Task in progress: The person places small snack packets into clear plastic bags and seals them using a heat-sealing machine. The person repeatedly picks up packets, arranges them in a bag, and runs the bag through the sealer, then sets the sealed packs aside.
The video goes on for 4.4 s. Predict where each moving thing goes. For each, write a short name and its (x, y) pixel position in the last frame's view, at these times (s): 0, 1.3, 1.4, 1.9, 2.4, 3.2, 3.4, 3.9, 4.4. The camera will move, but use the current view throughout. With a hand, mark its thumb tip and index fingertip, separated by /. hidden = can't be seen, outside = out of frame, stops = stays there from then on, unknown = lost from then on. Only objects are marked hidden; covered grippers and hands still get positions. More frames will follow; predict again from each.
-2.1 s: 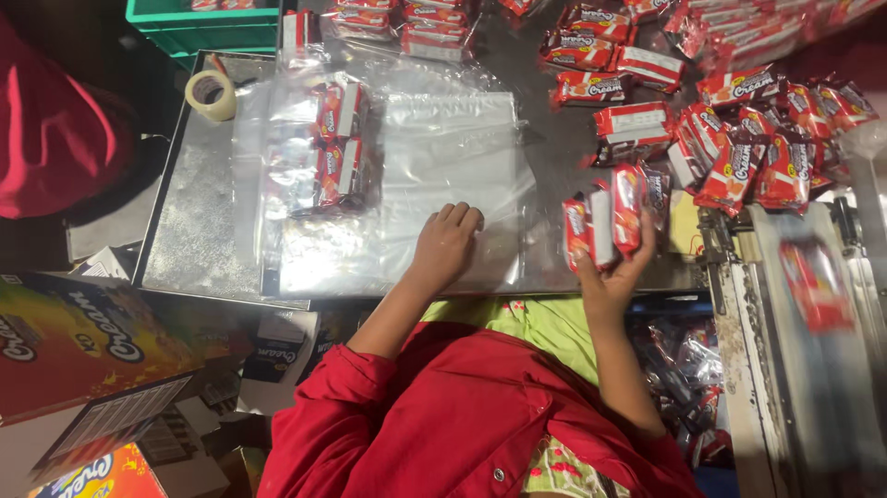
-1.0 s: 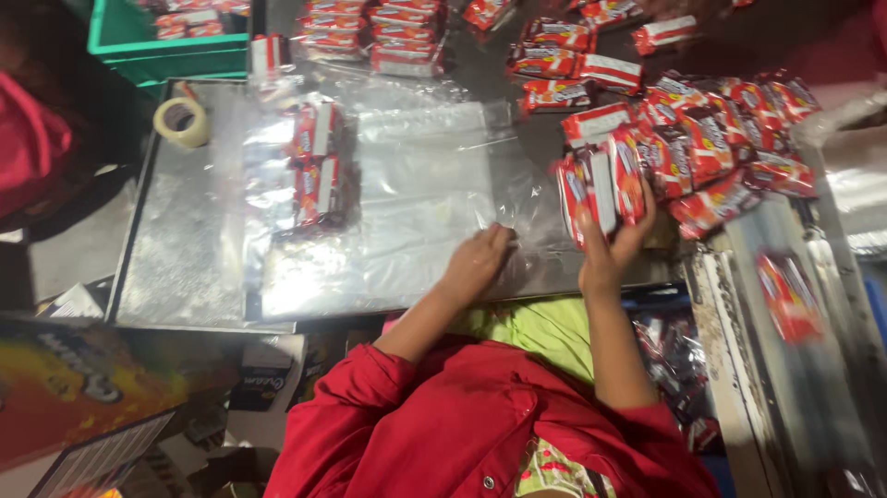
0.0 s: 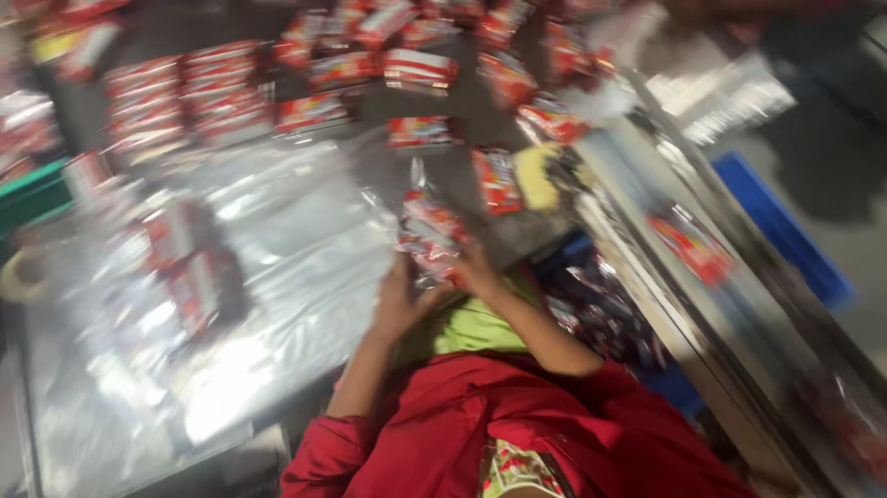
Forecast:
clear plastic bag: (420, 228) (431, 203) (429, 213) (442, 211) (446, 220) (443, 213) (444, 213) (440, 212) (426, 206)
bunch of red snack packets: (432, 238) (421, 185) (414, 198) (426, 199) (433, 202) (419, 190) (420, 190) (420, 188) (392, 173)
bunch of red snack packets: hidden hidden hidden (690, 230) (656, 256) (471, 231) (471, 235) (472, 232) (453, 205)
bunch of red snack packets: hidden hidden hidden hidden hidden hidden (598, 142) (497, 324) (448, 263)
left hand: (439, 288)/(420, 258) (449, 278)/(448, 272) (446, 267)/(441, 264) (458, 270)/(452, 263) (439, 256)/(438, 256) (469, 274)/(447, 258) (469, 279)/(445, 258) (445, 256)/(443, 261) (363, 286)/(361, 267)
right hand: (449, 265)/(452, 244) (447, 266)/(440, 245) (480, 293)/(462, 272) (667, 258)/(696, 207) (642, 303)/(668, 235) (537, 229)/(533, 212) (596, 163)/(612, 123) (515, 335)/(504, 287) (492, 274)/(496, 242)

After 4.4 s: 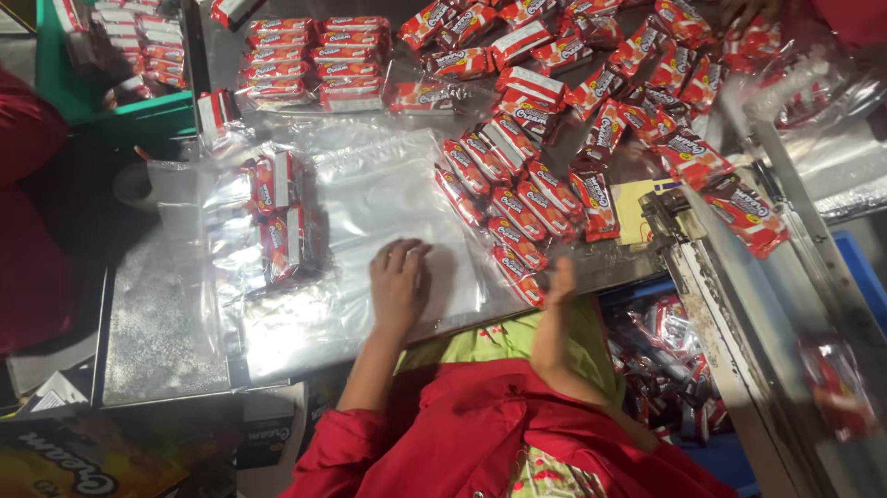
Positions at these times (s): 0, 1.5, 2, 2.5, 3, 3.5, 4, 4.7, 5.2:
clear plastic bag: (510, 205) (446, 58) stops
clear plastic bag: (402, 221) (458, 223) (460, 235) (488, 212) (509, 223) (527, 223) (553, 223) (507, 214) (510, 216)
bunch of red snack packets: (485, 166) (421, 37) stops
bunch of red snack packets: (535, 210) (480, 62) stops
bunch of red snack packets: (518, 266) (458, 98) stops
bunch of red snack packets: hidden outside (839, 326) (489, 249) (515, 219) (529, 220) (563, 220) (518, 184) (521, 187)
bunch of red snack packets: hidden hidden hidden hidden hidden (832, 286) (546, 305) (473, 213) (476, 211)
bunch of red snack packets: hidden hidden hidden hidden hidden hidden hidden (747, 212) (724, 264)
left hand: (433, 270)/(436, 250) (497, 261)/(495, 257) (514, 285)/(527, 272) (515, 271)/(516, 257) (519, 292)/(505, 269) (529, 290)/(513, 276) (529, 275)/(526, 275) (528, 285)/(523, 279) (512, 255)/(513, 262)
right hand: (561, 287)/(569, 256) (819, 351)/(880, 309) (771, 354)/(868, 308) (511, 296)/(513, 282) (531, 298)/(530, 279) (767, 301)/(840, 260) (570, 321)/(562, 296) (731, 244)/(773, 194) (726, 313)/(763, 252)

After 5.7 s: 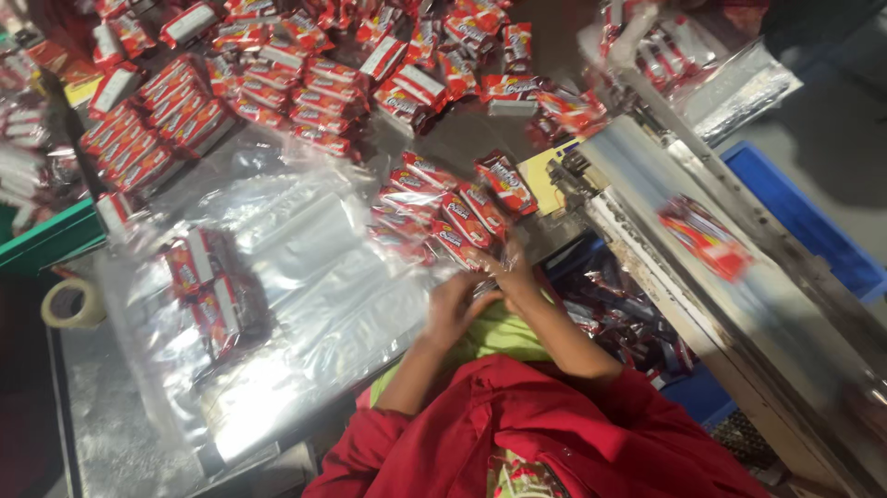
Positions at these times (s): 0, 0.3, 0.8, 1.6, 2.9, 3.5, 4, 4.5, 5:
clear plastic bag: (437, 219) (425, 212) (420, 220) (406, 222) (289, 128) stops
clear plastic bag: hidden hidden hidden (336, 267) (336, 267) (400, 264) (456, 224) (433, 230) (442, 227)
bunch of red snack packets: (419, 191) (408, 175) (400, 185) (376, 182) (265, 106) stops
bunch of red snack packets: (398, 232) (379, 215) (374, 222) (351, 224) (250, 143) stops
bunch of red snack packets: (467, 225) (456, 229) (454, 234) (449, 218) (324, 113) stops
bunch of red snack packets: hidden (560, 119) (565, 203) (427, 267) (315, 155) stops
bunch of red snack packets: hidden hidden hidden hidden (696, 193) (441, 280) (472, 241) (446, 230) (450, 230)
left hand: (488, 289)/(475, 275) (457, 275)/(435, 265) (443, 276)/(431, 273) (362, 301)/(356, 280) (407, 274)/(402, 272) (401, 263)/(405, 256) (441, 284)/(435, 277) (463, 288)/(445, 281) (470, 289)/(450, 277)
right hand: (481, 259)/(493, 220) (541, 179)/(557, 147) (565, 241)/(577, 179) (450, 273)/(456, 238) (682, 221)/(719, 168) (463, 314)/(439, 273) (482, 258)/(476, 259) (499, 241)/(500, 244) (631, 215)/(643, 159)

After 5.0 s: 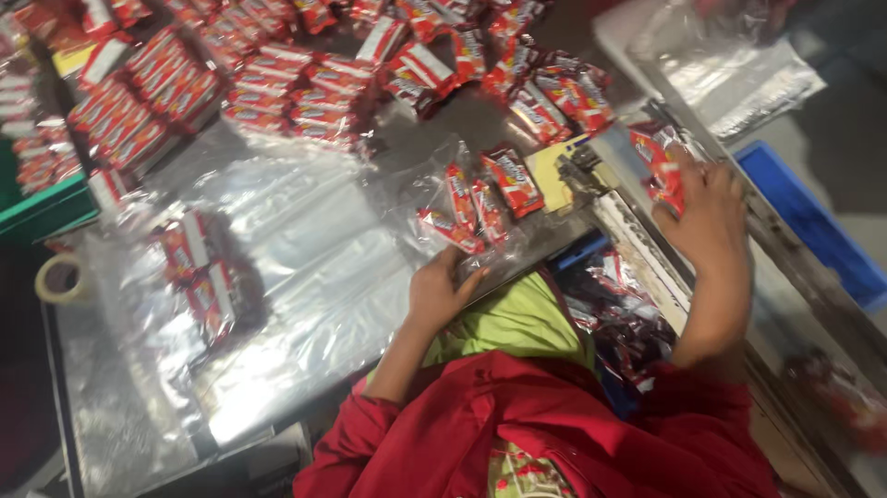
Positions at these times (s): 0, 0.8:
bunch of red snack packets: (463, 212) (460, 183)
bunch of red snack packets: (663, 166) (443, 238)
left hand: (480, 272)/(460, 260) (462, 276)/(453, 262)
right hand: (650, 206)/(668, 148) (475, 290)/(498, 241)

